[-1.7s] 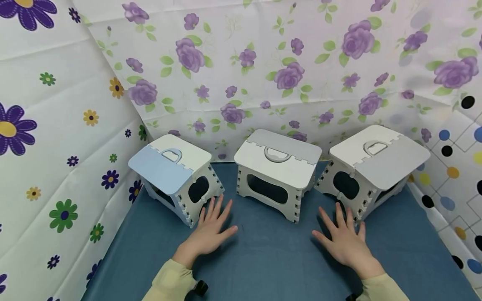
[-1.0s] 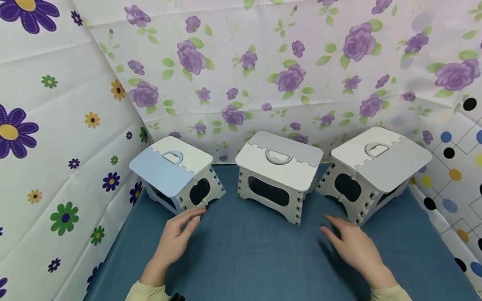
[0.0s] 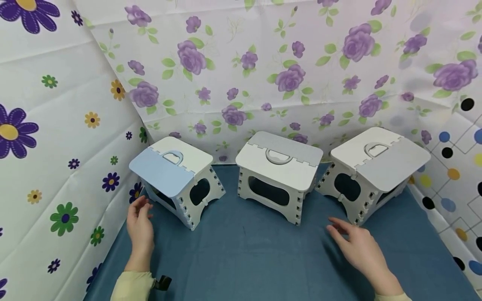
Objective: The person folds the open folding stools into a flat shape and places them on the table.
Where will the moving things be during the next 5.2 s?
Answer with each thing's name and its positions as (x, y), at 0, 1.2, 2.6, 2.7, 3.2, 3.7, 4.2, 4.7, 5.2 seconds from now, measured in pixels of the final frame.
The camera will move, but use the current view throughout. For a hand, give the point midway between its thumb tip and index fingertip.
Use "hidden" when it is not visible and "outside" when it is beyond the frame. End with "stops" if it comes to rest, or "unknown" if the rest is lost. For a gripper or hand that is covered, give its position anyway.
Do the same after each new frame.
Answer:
light blue and white folding stool: (176, 178) (176, 179) (170, 190) (170, 190) (169, 193) (169, 195) (169, 195) (169, 196) (174, 196)
left hand: (144, 198) (147, 183) (143, 206) (144, 207) (146, 211) (148, 213) (148, 213) (148, 213) (153, 214)
right hand: (321, 220) (326, 221) (322, 221) (322, 221) (314, 222) (292, 225) (269, 224) (251, 225) (240, 225)

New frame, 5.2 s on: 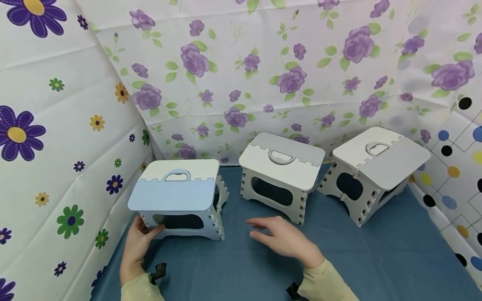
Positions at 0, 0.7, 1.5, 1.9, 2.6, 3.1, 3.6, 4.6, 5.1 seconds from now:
light blue and white folding stool: (178, 197) (183, 198) (185, 197) (189, 200) (189, 201) stops
left hand: (157, 215) (162, 214) (164, 213) (168, 216) (168, 219) (170, 222) (170, 227) stops
right hand: (245, 225) (234, 218) (222, 218) (223, 218) (221, 222) (221, 221) (219, 228) (218, 231) (218, 231)

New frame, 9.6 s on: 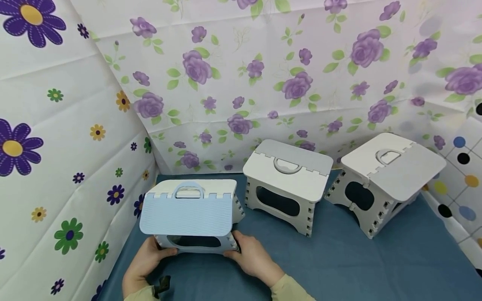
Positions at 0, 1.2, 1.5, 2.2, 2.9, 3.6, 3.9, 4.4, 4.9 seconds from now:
left hand: (176, 239) (177, 239) (178, 240) (179, 238) (180, 238) (181, 238) (177, 236) (169, 228) (174, 231)
right hand: (223, 244) (224, 243) (224, 242) (223, 239) (223, 238) (224, 238) (227, 241) (236, 232) (232, 233)

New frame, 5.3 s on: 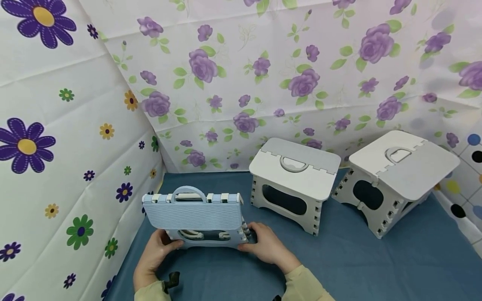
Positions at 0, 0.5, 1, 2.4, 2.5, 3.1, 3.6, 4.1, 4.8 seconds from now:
light blue and white folding stool: (197, 219) (196, 220) (196, 220) (196, 219) (196, 219) (197, 217) (197, 214) (196, 210) (199, 208)
left hand: (180, 231) (181, 231) (182, 232) (182, 232) (182, 232) (182, 230) (180, 226) (175, 223) (173, 222)
right hand: (238, 234) (238, 239) (239, 239) (234, 235) (234, 235) (234, 234) (233, 232) (230, 231) (226, 233)

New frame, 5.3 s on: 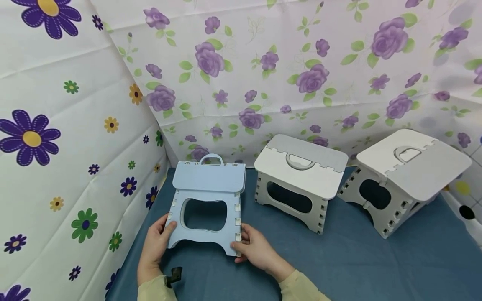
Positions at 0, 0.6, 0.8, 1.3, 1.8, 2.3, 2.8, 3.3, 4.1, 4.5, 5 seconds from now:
left hand: (175, 214) (175, 215) (175, 214) (171, 213) (170, 214) (162, 214) stops

